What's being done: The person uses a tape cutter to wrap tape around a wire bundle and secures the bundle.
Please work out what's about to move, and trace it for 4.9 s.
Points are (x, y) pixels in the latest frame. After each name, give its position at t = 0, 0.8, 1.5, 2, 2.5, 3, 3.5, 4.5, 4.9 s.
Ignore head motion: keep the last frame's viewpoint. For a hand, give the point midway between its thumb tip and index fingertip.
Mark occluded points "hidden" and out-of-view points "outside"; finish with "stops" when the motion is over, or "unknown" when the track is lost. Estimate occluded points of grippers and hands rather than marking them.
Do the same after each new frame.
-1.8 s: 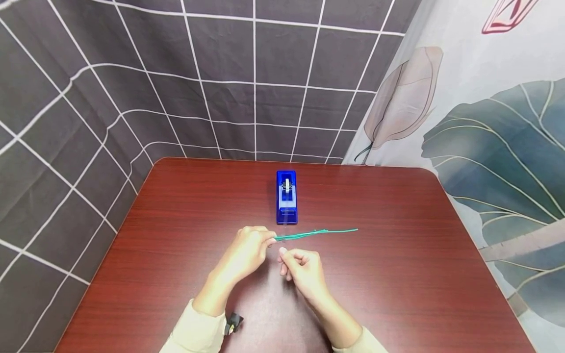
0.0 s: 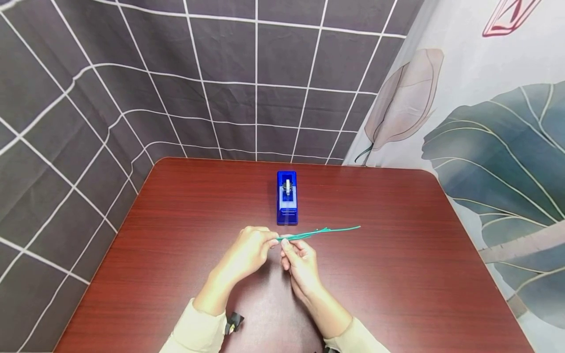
green wire bundle: (301, 235) (300, 238) (293, 240) (291, 241) (291, 240) (291, 237) (291, 237) (292, 233) (292, 233)
left hand: (280, 246) (279, 244) (285, 245) (285, 246) (288, 243) (289, 240) stops
right hand: (284, 241) (277, 258) (298, 238) (298, 244) (298, 242) (297, 240) (296, 240) (298, 236) (299, 234)

